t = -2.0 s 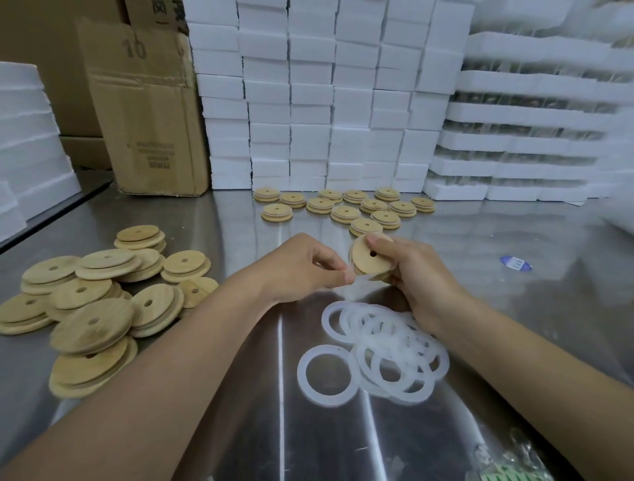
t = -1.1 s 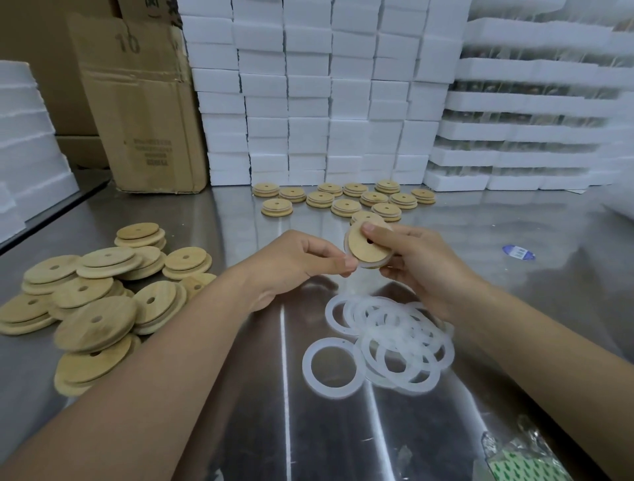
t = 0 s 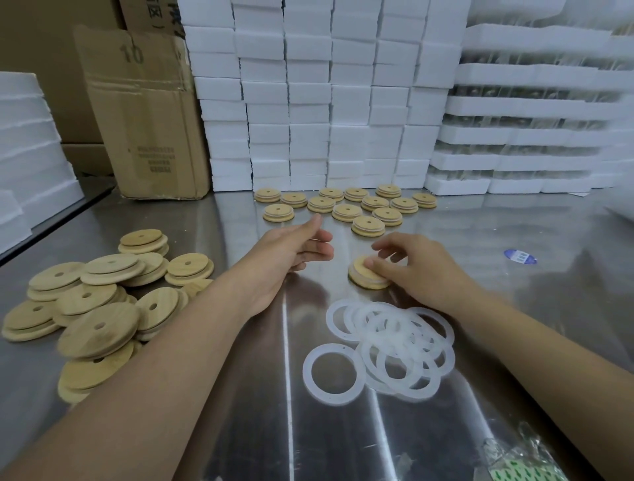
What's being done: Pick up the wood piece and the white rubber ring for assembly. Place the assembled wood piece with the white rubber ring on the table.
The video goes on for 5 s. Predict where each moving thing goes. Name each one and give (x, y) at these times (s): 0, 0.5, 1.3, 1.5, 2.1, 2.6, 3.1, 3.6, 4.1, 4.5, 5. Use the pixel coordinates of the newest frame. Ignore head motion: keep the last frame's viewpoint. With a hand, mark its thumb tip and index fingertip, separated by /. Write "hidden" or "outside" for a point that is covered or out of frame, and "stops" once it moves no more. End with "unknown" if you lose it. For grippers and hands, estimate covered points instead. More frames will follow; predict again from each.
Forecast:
round wooden lid with hole: (369, 272) (296, 213) stops
round wooden lid with hole: (188, 268) (188, 268) (185, 268) (219, 262) (295, 260) (297, 250) (326, 244) (342, 259) (341, 256) (350, 262) (348, 259)
white rubber ring: (334, 374) (334, 374) (334, 374) (334, 374) (334, 374) (338, 377) (350, 277) (368, 226) (340, 258) (351, 265) (351, 263)
left hand: (318, 215)/(326, 241) (315, 217)/(329, 242) (267, 258)/(254, 255) (289, 256)/(285, 249) (311, 262)/(311, 240) (309, 256)/(311, 226) (340, 251)/(325, 229) (336, 226)/(346, 245) (349, 257)/(336, 231) (356, 248)/(355, 239) (358, 251)/(361, 234)
right hand: (366, 260)/(372, 254) (351, 290)/(348, 231) (357, 286)/(349, 262) (354, 286)/(347, 267) (343, 303)/(340, 300) (325, 354)/(322, 344) (354, 261)/(354, 254) (386, 217)/(384, 217) (363, 242)/(363, 229) (364, 249)/(365, 249) (366, 246)/(367, 250)

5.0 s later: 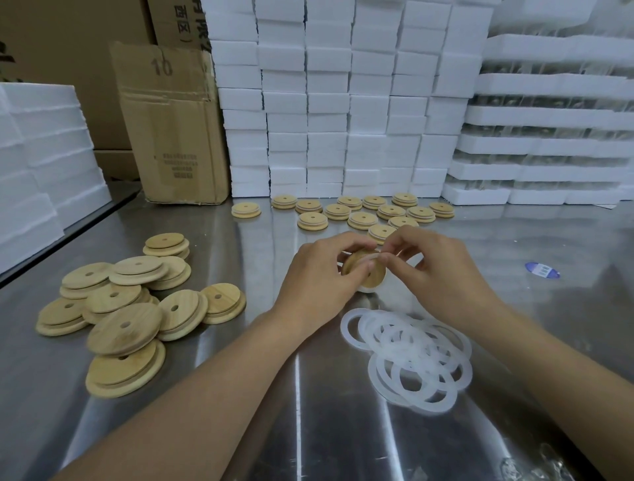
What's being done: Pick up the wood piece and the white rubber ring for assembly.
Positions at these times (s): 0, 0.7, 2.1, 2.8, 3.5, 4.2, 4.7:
left hand: (373, 260)/(377, 243) (363, 255)/(366, 254) (350, 258)/(349, 257) (353, 264)/(349, 261) (354, 260)/(352, 258) stops
right hand: (382, 255)/(383, 260) (377, 257)/(381, 263) (373, 266)/(380, 272) (378, 271)/(386, 276) (377, 269)/(386, 273) (376, 263)/(385, 268) (377, 270)/(386, 275)

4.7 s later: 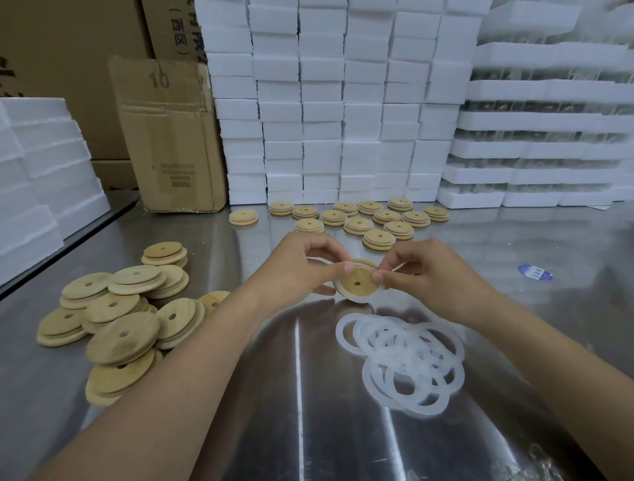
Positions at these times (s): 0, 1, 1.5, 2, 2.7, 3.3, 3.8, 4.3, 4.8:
round wooden lid with hole: (358, 282) (349, 280) (354, 280) (363, 259) (364, 250) (361, 263) (357, 280) (354, 274) (357, 282)
white rubber ring: (358, 281) (350, 281) (355, 284) (363, 260) (364, 252) (362, 264) (358, 280) (355, 274) (357, 281)
left hand: (352, 267)/(349, 266) (351, 262)/(355, 263) (357, 263)/(365, 263) (353, 247)/(354, 240) (348, 242)/(344, 231) (360, 249)/(359, 244) (359, 265)/(364, 259) (352, 260)/(357, 252) (365, 264)/(370, 257)
right hand: (371, 275)/(380, 280) (367, 278)/(373, 282) (368, 290)/(376, 294) (383, 251)/(382, 257) (390, 242)/(387, 252) (378, 255)/(381, 260) (370, 266)/(373, 270) (374, 271)/(378, 277) (369, 269)/(374, 274)

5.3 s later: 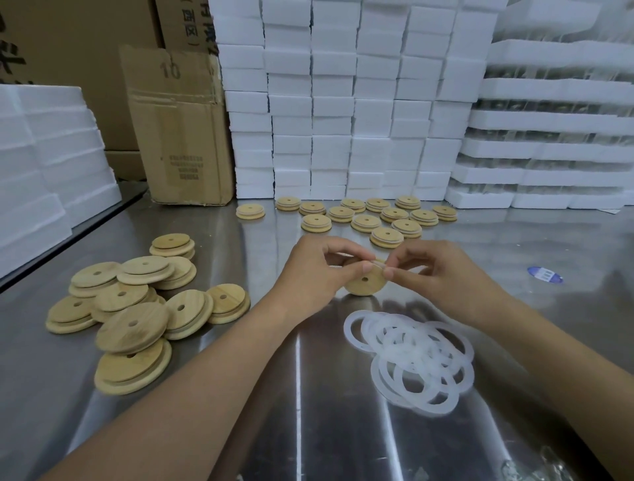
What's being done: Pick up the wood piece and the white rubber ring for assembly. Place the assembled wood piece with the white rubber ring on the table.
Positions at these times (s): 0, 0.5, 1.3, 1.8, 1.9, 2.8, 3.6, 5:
round wooden lid with hole: (365, 278) (366, 278) (368, 273) (365, 277) (366, 276) (363, 256) (396, 258) (292, 233)
white rubber ring: (366, 276) (365, 276) (368, 272) (366, 276) (367, 275) (363, 255) (395, 258) hidden
left hand: (369, 266)/(373, 257) (371, 262)/(377, 254) (361, 259)/(359, 250) (374, 260)/(378, 253) (372, 258)/(376, 254) (354, 239)/(372, 253) (332, 223)/(358, 247) (313, 250)/(318, 247)
right hand: (384, 272)/(387, 275) (379, 263)/(380, 268) (383, 274)/(389, 262) (371, 277)/(373, 272) (368, 293)/(370, 278) (382, 259)/(380, 240) (396, 255)/(402, 242) (367, 315)/(367, 314)

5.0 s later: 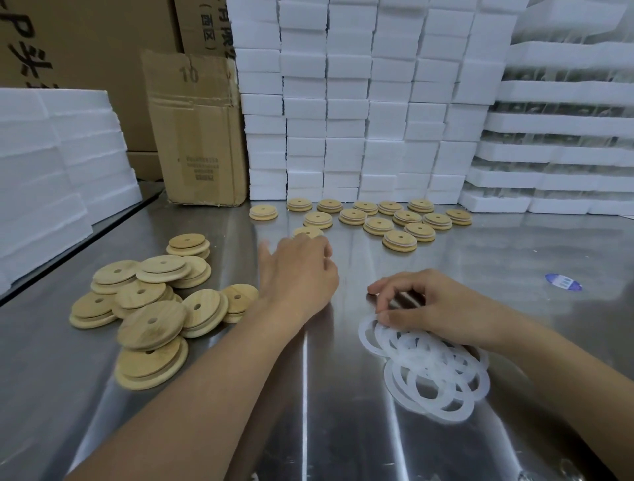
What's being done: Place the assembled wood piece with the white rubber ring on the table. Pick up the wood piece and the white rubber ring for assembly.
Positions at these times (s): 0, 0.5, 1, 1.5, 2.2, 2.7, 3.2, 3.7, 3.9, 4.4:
round wooden lid with hole: (239, 300) (277, 289) (314, 273) (349, 257) (388, 279) stops
white rubber ring: (381, 335) (382, 325) (410, 269) (400, 273) (387, 278) (383, 280) stops
left hand: (326, 253)/(331, 250) (378, 282)/(370, 259) (328, 280)/(329, 256) (350, 241)/(345, 244) (385, 259)/(407, 247) (389, 256)/(391, 261) (384, 259)/(387, 263) (392, 268)/(389, 271) (387, 264)/(385, 268) (382, 260)/(404, 258)
right hand: (380, 318)/(380, 318) (380, 305)/(382, 309) (401, 257)/(401, 260) (386, 271)/(388, 274) (392, 263)/(397, 262) (392, 265)/(398, 269) (395, 265)/(398, 270) stops

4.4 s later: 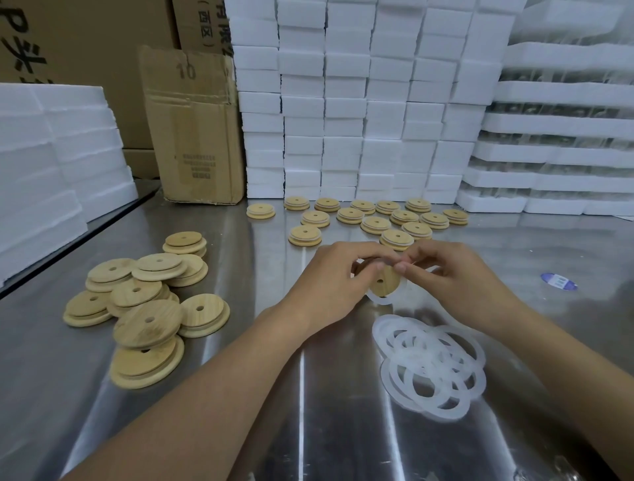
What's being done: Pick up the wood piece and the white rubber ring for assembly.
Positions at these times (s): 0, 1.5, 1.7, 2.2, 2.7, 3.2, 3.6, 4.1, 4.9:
round wooden lid with hole: (381, 279) (370, 274) (370, 274) (366, 273) (374, 274) stops
white rubber ring: (382, 283) (372, 271) (371, 273) (367, 273) (374, 276) stops
left hand: (379, 259)/(401, 257) (362, 260)/(361, 260) (363, 262)/(361, 260) (352, 274)/(346, 268) (363, 276)/(356, 270) (369, 280)/(378, 247) (362, 278)/(380, 246) stops
right hand: (396, 264)/(397, 272) (392, 276)/(393, 282) (392, 280)/(393, 284) (383, 278)/(385, 290) (388, 283)/(394, 293) (393, 262)/(396, 269) (394, 266)/(395, 273) (399, 275)/(401, 279) (393, 280)/(395, 289)

